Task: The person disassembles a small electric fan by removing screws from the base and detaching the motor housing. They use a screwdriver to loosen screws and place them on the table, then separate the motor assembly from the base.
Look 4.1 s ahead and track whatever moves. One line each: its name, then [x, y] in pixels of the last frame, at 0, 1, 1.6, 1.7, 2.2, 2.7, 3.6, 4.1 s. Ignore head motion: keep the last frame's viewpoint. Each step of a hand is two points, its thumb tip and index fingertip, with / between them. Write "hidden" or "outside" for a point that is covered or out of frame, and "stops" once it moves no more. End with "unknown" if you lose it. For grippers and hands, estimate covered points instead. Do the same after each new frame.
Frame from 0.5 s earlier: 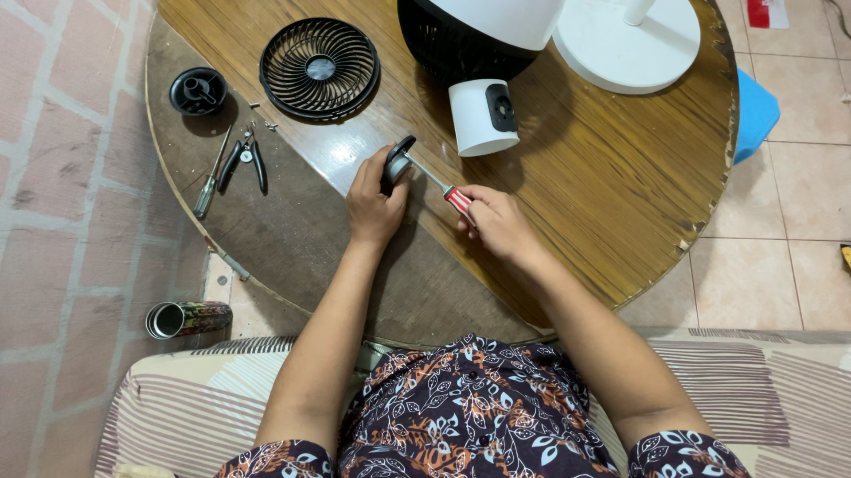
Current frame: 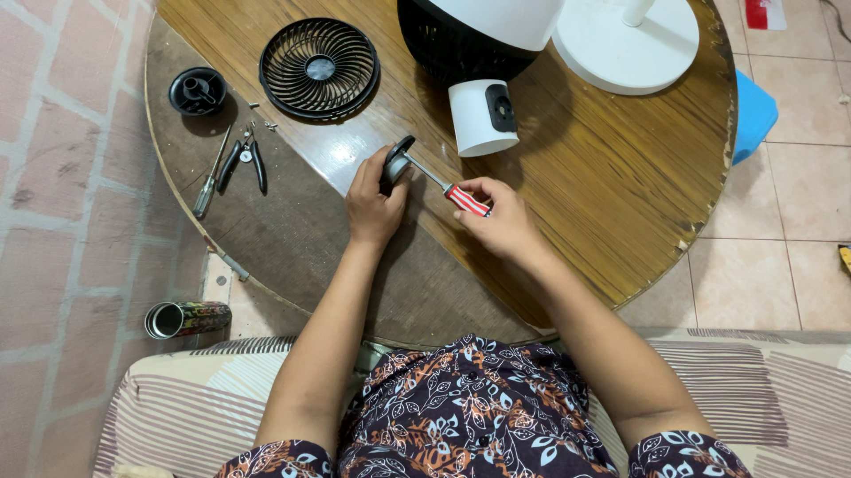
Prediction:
red and white handled screwdriver: [452, 193] [451, 194] [456, 195] [457, 194] [465, 190] [467, 190] [467, 206] [570, 164]
small motor with black bracket: [396, 163] [396, 163] [393, 161] [392, 159] [404, 173] [409, 173] [408, 187] [414, 188]
left hand: [411, 169]/[392, 145] [410, 171]/[391, 145] [410, 169]/[388, 143] [407, 170]/[380, 142] [408, 182]/[398, 165] [426, 193]/[394, 167] [382, 168]/[390, 173] [472, 168]/[473, 173]
right hand: [459, 211]/[459, 187] [468, 206]/[451, 199] [462, 219]/[466, 196] [465, 218]/[468, 196] [469, 214]/[472, 194] [472, 214]/[475, 193] [479, 226]/[477, 201] [579, 188]/[593, 169]

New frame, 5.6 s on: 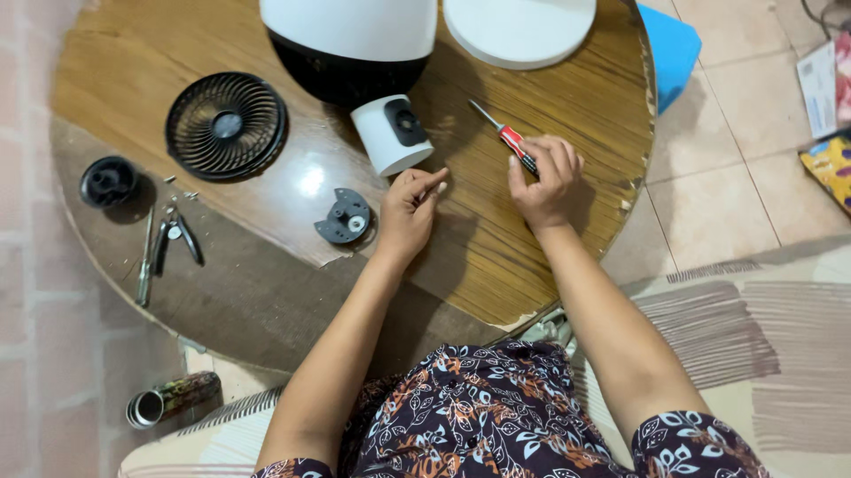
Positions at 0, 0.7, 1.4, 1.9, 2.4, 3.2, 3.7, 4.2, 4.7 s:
red and white handled screwdriver: [507, 135] [489, 130] stops
small motor with black bracket: [346, 219] [346, 219] [346, 219] [346, 219] [346, 219] [346, 219] [324, 209] stops
small metal screw: hidden hidden [197, 257] [156, 238] [153, 232] hidden hidden hidden hidden
left hand: [442, 188]/[446, 171] [285, 225]/[293, 224] [201, 257]/[211, 255] [138, 266]/[125, 257] [134, 260]/[119, 247] [167, 260]/[157, 247] [301, 219]/[278, 208] [336, 215]/[303, 206] [329, 220]/[287, 185]
right hand: [512, 159]/[521, 146] [296, 240]/[278, 230] [196, 265]/[184, 257] [163, 244]/[166, 237] [155, 232]/[161, 227] [207, 222]/[209, 216] [324, 200]/[325, 194] [455, 177]/[460, 158] [488, 156]/[506, 127]

